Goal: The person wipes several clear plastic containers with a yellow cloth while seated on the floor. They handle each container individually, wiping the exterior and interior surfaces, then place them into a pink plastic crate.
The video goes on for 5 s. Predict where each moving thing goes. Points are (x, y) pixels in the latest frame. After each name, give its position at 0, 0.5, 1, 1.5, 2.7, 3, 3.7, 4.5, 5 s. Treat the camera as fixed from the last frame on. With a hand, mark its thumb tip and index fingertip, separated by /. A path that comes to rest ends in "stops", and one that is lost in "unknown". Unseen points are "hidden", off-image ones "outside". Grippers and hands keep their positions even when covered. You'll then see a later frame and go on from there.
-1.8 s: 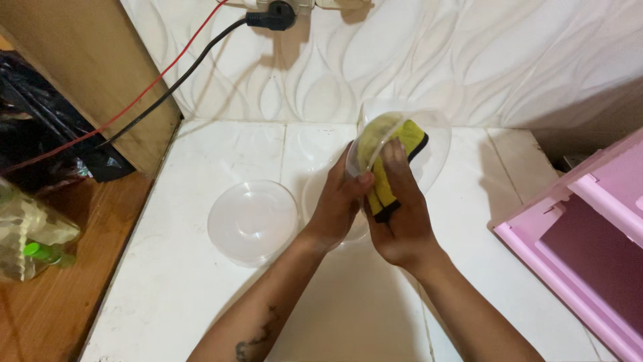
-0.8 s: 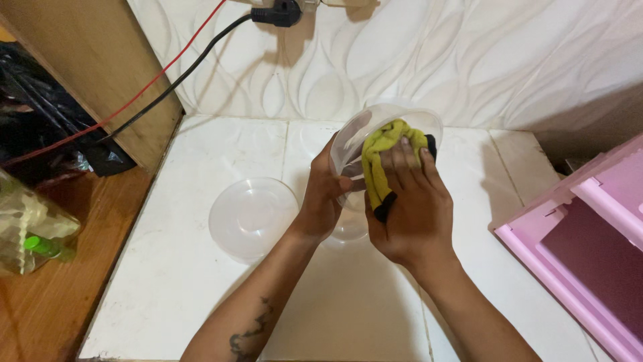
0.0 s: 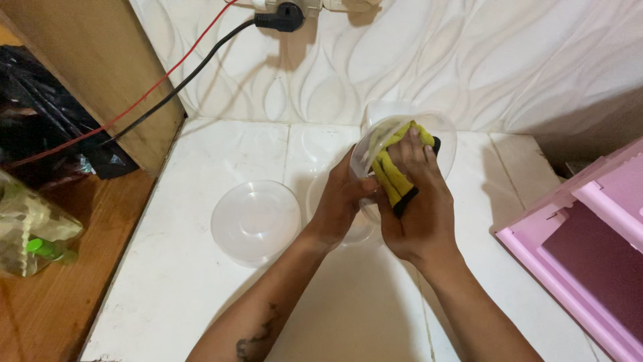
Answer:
clear round plastic container: (402, 155) (395, 157) (377, 152) (383, 137) (411, 120) (415, 118) (421, 112) (373, 139) (369, 142)
yellow cloth with black trim: (400, 163) (379, 175) (388, 161) (363, 182) (390, 160) (393, 161) (397, 156) (352, 184) (364, 183)
left hand: (375, 179)/(382, 138) (356, 159)/(376, 133) (345, 157)/(353, 120) (329, 133)/(342, 105) (384, 210)/(382, 172) (379, 216)/(372, 169) (388, 192)/(354, 129) (317, 163)/(317, 104) (321, 175)/(321, 112)
right hand: (380, 188)/(395, 143) (364, 212)/(355, 163) (380, 209)/(371, 157) (370, 200)/(351, 170) (391, 180)/(378, 153) (390, 177)/(379, 152) (389, 175)/(384, 146) (343, 211)/(339, 178) (350, 201)/(349, 183)

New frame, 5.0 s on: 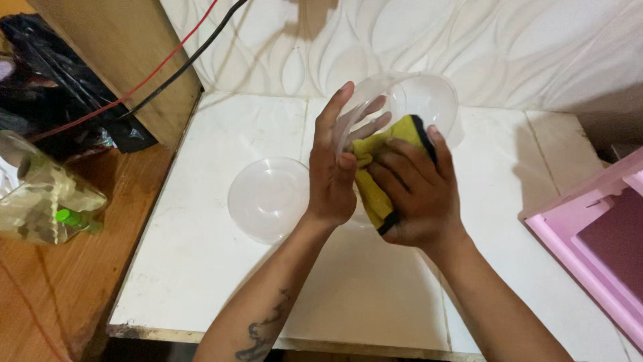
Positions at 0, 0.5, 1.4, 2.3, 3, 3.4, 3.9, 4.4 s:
clear round plastic container: (394, 123) (380, 123) (371, 124) (391, 121) (383, 125) (408, 128) (384, 125) (402, 134)
yellow cloth with black trim: (386, 167) (390, 158) (377, 164) (418, 163) (375, 175) (410, 146) (364, 168) (381, 155)
left hand: (340, 159)/(341, 90) (330, 163)/(330, 95) (318, 160)/(321, 91) (358, 163)/(341, 100) (324, 130)/(343, 84) (376, 153)/(369, 104) (321, 132)/(343, 88) (343, 137)/(366, 98)
right hand: (370, 186)/(370, 167) (381, 194)/(371, 156) (370, 195)/(355, 161) (430, 168)/(431, 139) (373, 193)/(356, 169) (416, 146)/(401, 120) (353, 202)/(347, 157) (361, 193)/(364, 140)

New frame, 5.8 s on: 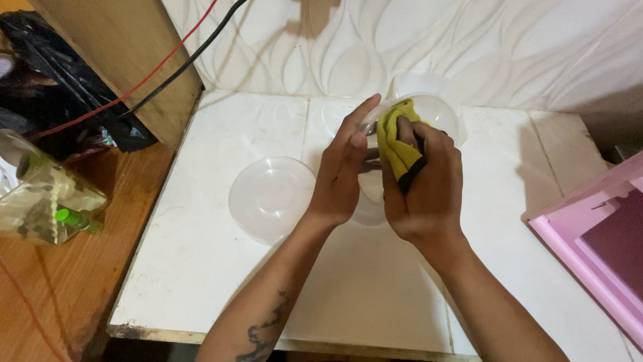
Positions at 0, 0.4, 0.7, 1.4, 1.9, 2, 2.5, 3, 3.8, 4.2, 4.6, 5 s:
clear round plastic container: (410, 136) (413, 139) (380, 132) (391, 139) (365, 126) (359, 119) (416, 134) (398, 137) (410, 135) (411, 132) (385, 126) (391, 129)
yellow cloth with black trim: (400, 143) (396, 151) (364, 164) (397, 144) (395, 174) (442, 146) (419, 155) (368, 170) (378, 179) (387, 181) (364, 184) (364, 195)
left hand: (355, 132)/(376, 98) (367, 137)/(383, 102) (323, 119)/(346, 89) (358, 133)/(366, 99) (321, 122)/(327, 85) (322, 120)/(319, 82) (387, 165)/(373, 110) (329, 135)/(354, 91) (348, 136)/(361, 89) (355, 141)/(367, 92) (316, 123)/(337, 85) (333, 135)/(353, 91)
right hand: (390, 161)/(410, 125) (371, 184)/(386, 131) (362, 209)/(341, 165) (385, 183)/(395, 140) (400, 180)/(403, 147) (454, 153)/(449, 132) (431, 166)/(408, 137) (357, 200)/(356, 164) (361, 220)/(364, 165) (370, 211)/(367, 168) (353, 206)/(355, 169) (349, 215)/(343, 157)

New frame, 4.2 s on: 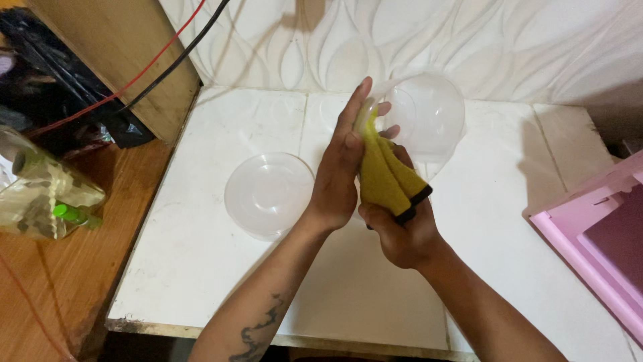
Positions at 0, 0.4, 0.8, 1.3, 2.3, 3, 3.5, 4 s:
clear round plastic container: (410, 126) (384, 120) (390, 123) (355, 97) (366, 104) (407, 132) (407, 135) (388, 130)
yellow cloth with black trim: (387, 176) (362, 180) (362, 191) (396, 142) (444, 140) (391, 149) (414, 137) (395, 162)
left hand: (352, 136)/(366, 85) (312, 117)/(336, 78) (329, 129)/(352, 83) (297, 111)/(306, 64) (314, 115)/(322, 71) (359, 130)/(370, 94) (372, 136)/(376, 96) (358, 130)/(358, 91)
right hand: (369, 207)/(367, 163) (352, 202)/(353, 164) (347, 211)/(341, 152) (379, 189)/(363, 129) (439, 144)/(434, 112) (383, 195)/(356, 149) (407, 180)/(403, 118) (394, 198)/(380, 160)

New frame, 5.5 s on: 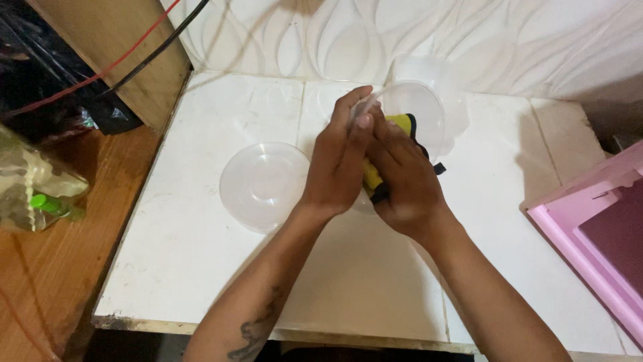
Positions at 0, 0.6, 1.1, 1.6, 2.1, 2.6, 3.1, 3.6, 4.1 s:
clear round plastic container: (400, 125) (408, 135) (399, 132) (399, 134) (393, 114) (416, 103) (412, 110) (376, 101) (402, 79)
yellow cloth with black trim: (390, 151) (393, 149) (390, 150) (400, 140) (416, 141) (411, 166) (409, 171) (383, 162) (405, 151)
left hand: (361, 115)/(373, 86) (376, 120)/(388, 99) (366, 116)/(379, 93) (368, 120)/(379, 93) (356, 116)/(349, 67) (370, 127)/(374, 74) (385, 130)/(387, 83) (310, 92)/(332, 60) (388, 137)/(364, 74)
right hand: (370, 173)/(359, 126) (389, 152)/(385, 142) (381, 168)/(371, 155) (397, 164)/(398, 134) (407, 137)/(403, 122) (396, 178)/(396, 146) (387, 178)/(381, 161) (375, 181)/(361, 146) (383, 159)/(383, 147)

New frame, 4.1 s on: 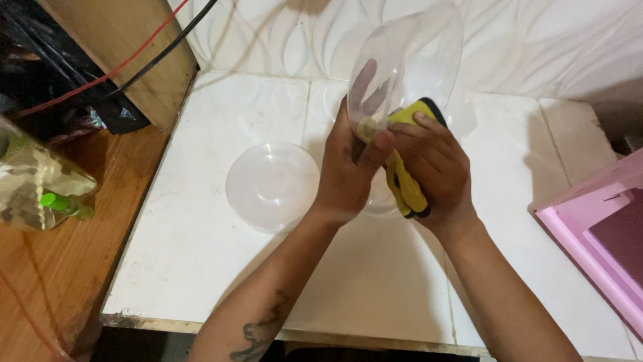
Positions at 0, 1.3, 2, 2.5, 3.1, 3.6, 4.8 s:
clear round plastic container: (406, 78) (387, 94) (402, 85) (373, 74) (419, 120) (420, 114) (429, 132)
yellow cloth with black trim: (408, 151) (398, 148) (415, 137) (488, 126) (404, 134) (417, 146) (395, 168)
left hand: (391, 137)/(367, 74) (380, 122)/(358, 77) (405, 145)/(367, 81) (388, 125)/(352, 78) (390, 130)/(380, 83) (395, 159)/(380, 77) (382, 138)/(384, 85)
right hand: (386, 159)/(386, 147) (381, 166)/(372, 143) (394, 154)/(387, 136) (470, 115)/(477, 88) (395, 175)/(377, 139) (420, 187)/(400, 140) (404, 196)/(379, 154)

